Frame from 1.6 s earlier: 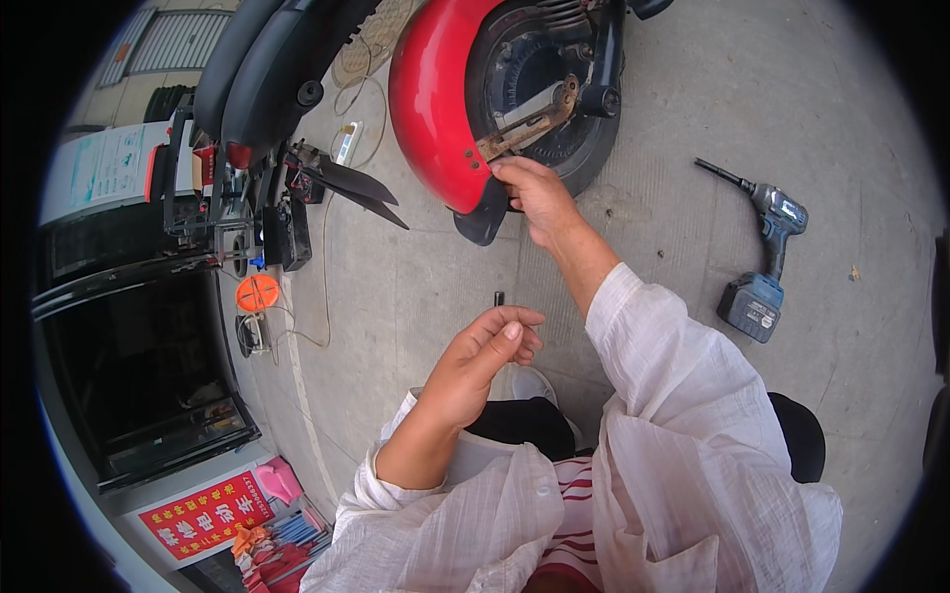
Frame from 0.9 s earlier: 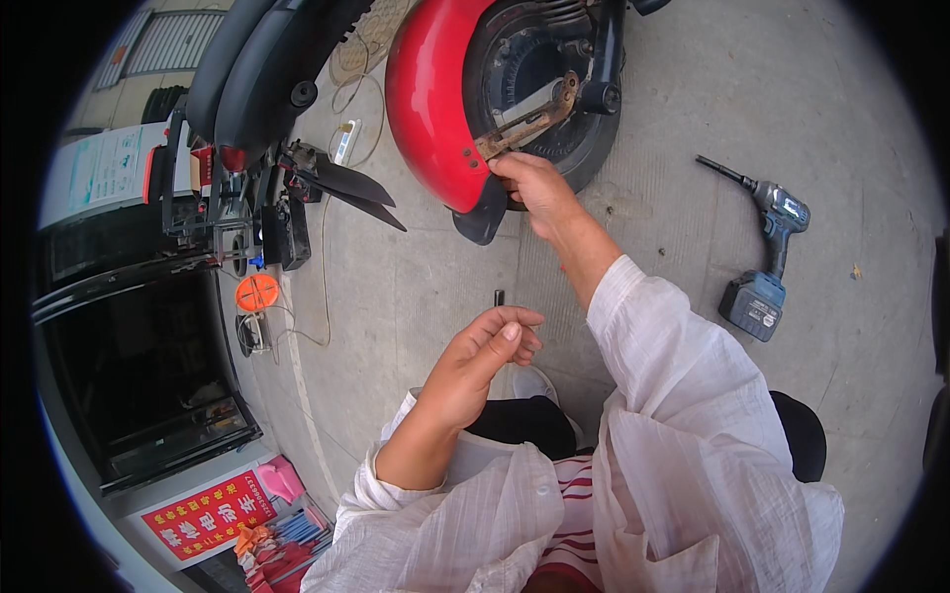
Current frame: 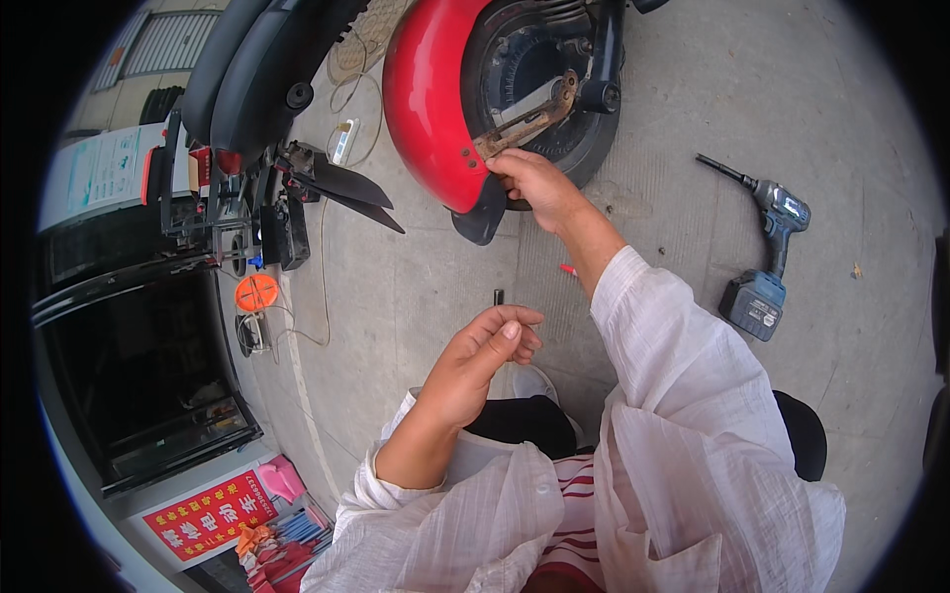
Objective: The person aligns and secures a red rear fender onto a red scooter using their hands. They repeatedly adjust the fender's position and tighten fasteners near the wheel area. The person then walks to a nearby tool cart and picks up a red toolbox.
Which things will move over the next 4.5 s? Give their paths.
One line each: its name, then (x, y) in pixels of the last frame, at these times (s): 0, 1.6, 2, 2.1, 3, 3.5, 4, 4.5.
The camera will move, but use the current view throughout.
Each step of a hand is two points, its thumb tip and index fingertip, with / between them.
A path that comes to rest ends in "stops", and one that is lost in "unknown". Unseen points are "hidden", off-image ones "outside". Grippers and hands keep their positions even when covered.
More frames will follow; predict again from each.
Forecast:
right hand: (490, 160)/(481, 169) (505, 155)/(487, 165) (529, 151)/(509, 164) (524, 154)/(510, 163) (498, 168)/(492, 172) (492, 175)/(486, 175) stops

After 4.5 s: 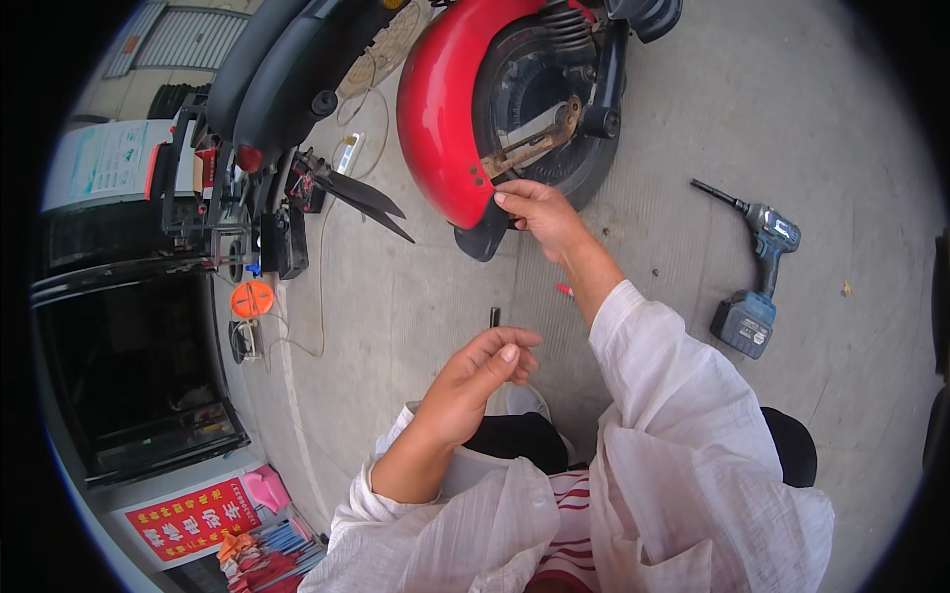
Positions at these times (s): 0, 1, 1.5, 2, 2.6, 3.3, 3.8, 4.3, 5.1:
black metal socket: (494, 317) (494, 317) (504, 319) (501, 302) (397, 408) (136, 480) (143, 438) (147, 359) (143, 267)
small red glue bottle: (566, 291) (566, 291) (564, 290) (537, 278) (362, 399) hidden hidden (69, 276) (101, 189)
left hand: (511, 345)/(534, 341) (459, 320)/(448, 289) (507, 330)/(494, 324) (512, 295)/(519, 292) (400, 409)/(414, 401) (111, 460)/(119, 445) (131, 439)/(140, 425) (139, 359)/(146, 355) (139, 266)/(142, 267)
right hand: (496, 195)/(491, 193) (588, 242)/(593, 244) (593, 307)/(601, 292) (552, 310)/(555, 298) (419, 412)/(417, 432) (87, 431)/(103, 439) (90, 307)/(96, 299) (104, 260)/(109, 254) (132, 170)/(138, 167)

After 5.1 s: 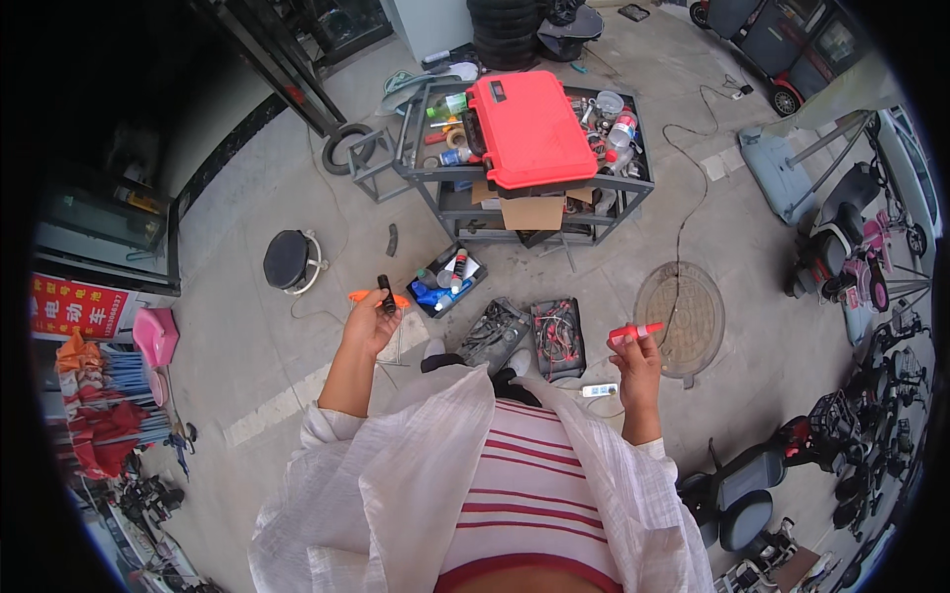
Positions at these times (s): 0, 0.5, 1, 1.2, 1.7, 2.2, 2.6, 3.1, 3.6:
black metal socket: (386, 294) (413, 203) hidden hidden hidden hidden hidden hidden hidden
small red glue bottle: (634, 332) (638, 327) (613, 224) (627, 192) (626, 183) hidden hidden hidden hidden
red plastic toolbox: (531, 130) (531, 130) (531, 130) (531, 130) (530, 130) (513, 142) (529, 211) (576, 282) (600, 286)
left hand: (383, 289)/(385, 292) (414, 194)/(414, 199) (427, 176)/(419, 166) (461, 163)/(454, 158) (481, 159)/(485, 154) (459, 186)/(459, 173) (464, 243)/(476, 227) (532, 282)/(530, 275) (583, 276)/(586, 271)
right hand: (630, 337)/(628, 329) (637, 324)/(635, 322) (610, 221)/(611, 225) (618, 188)/(624, 192) (626, 182)/(645, 196) (561, 213)/(553, 224) (541, 313)/(530, 312) (519, 365)/(505, 355) (487, 368)/(473, 364)

